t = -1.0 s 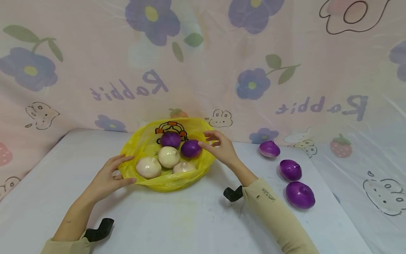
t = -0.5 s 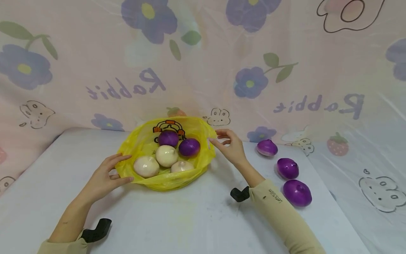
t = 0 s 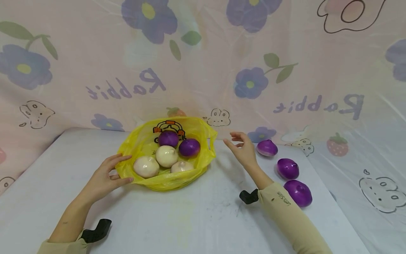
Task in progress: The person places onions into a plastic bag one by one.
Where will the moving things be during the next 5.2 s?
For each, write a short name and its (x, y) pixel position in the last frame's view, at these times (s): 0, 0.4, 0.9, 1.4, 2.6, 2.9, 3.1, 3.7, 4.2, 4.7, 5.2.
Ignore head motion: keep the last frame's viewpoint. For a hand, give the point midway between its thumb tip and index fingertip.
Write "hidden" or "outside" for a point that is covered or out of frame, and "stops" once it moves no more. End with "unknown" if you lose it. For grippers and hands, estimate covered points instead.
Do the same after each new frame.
purple onion: (267, 148) (267, 148) (267, 148) (267, 148) (267, 147) (267, 147) (266, 147) (265, 141) (265, 137) (257, 135) (248, 132)
right hand: (229, 137) (239, 137) (254, 137) (261, 138) (271, 142) (270, 145) (270, 145) (268, 138) (268, 135) (260, 132) (249, 130)

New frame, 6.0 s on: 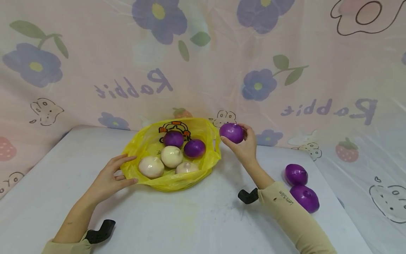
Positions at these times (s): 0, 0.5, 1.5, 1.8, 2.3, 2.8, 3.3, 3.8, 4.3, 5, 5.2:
purple onion: (232, 133) (214, 135) (190, 144) (191, 150) (191, 151) (190, 151) (194, 153) stops
right hand: (232, 131) (214, 132) (189, 144) (189, 149) (189, 149) (191, 150) (196, 152) (202, 146) (217, 144) (241, 146) (246, 147)

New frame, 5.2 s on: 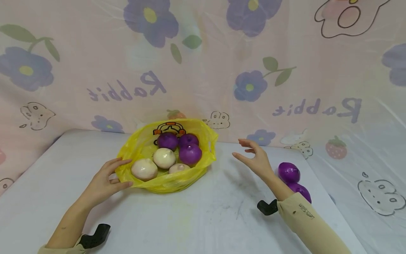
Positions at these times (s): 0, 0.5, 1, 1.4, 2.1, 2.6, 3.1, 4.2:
purple onion: (289, 173) (289, 173) (289, 173) (289, 173) (287, 171) (287, 171) (282, 163) (257, 146)
right hand: (239, 147) (256, 149) (271, 153) (281, 155) (290, 165) (290, 168) (284, 159) (261, 143)

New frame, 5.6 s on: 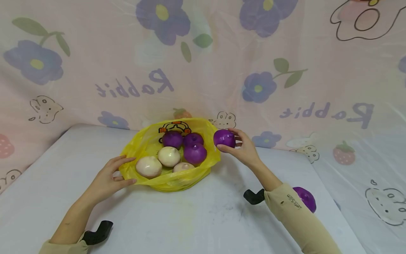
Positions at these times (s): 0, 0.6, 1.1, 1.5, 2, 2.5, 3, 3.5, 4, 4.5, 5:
purple onion: (225, 140) (206, 138) (189, 136) (178, 134) (166, 135) (156, 138) (153, 145) stops
right hand: (225, 138) (206, 136) (189, 133) (176, 132) (164, 134) (154, 137) (158, 138) (167, 139) (177, 142) (189, 145) (198, 147)

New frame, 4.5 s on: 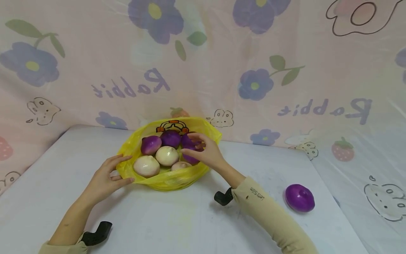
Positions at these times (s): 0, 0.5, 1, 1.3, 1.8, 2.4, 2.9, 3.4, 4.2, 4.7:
right hand: (186, 144) (196, 146) (207, 149) (216, 149) (226, 150) (243, 156) (259, 160) (277, 167) (294, 183) (295, 189)

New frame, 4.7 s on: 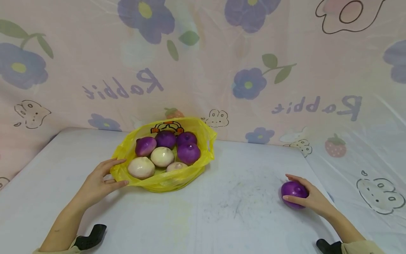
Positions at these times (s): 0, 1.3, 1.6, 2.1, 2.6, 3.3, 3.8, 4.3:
large purple onion: (294, 194) (274, 174) (267, 170) (255, 165) (242, 161) (219, 156) (203, 150) (186, 145)
right hand: (290, 186) (269, 169) (262, 165) unknown

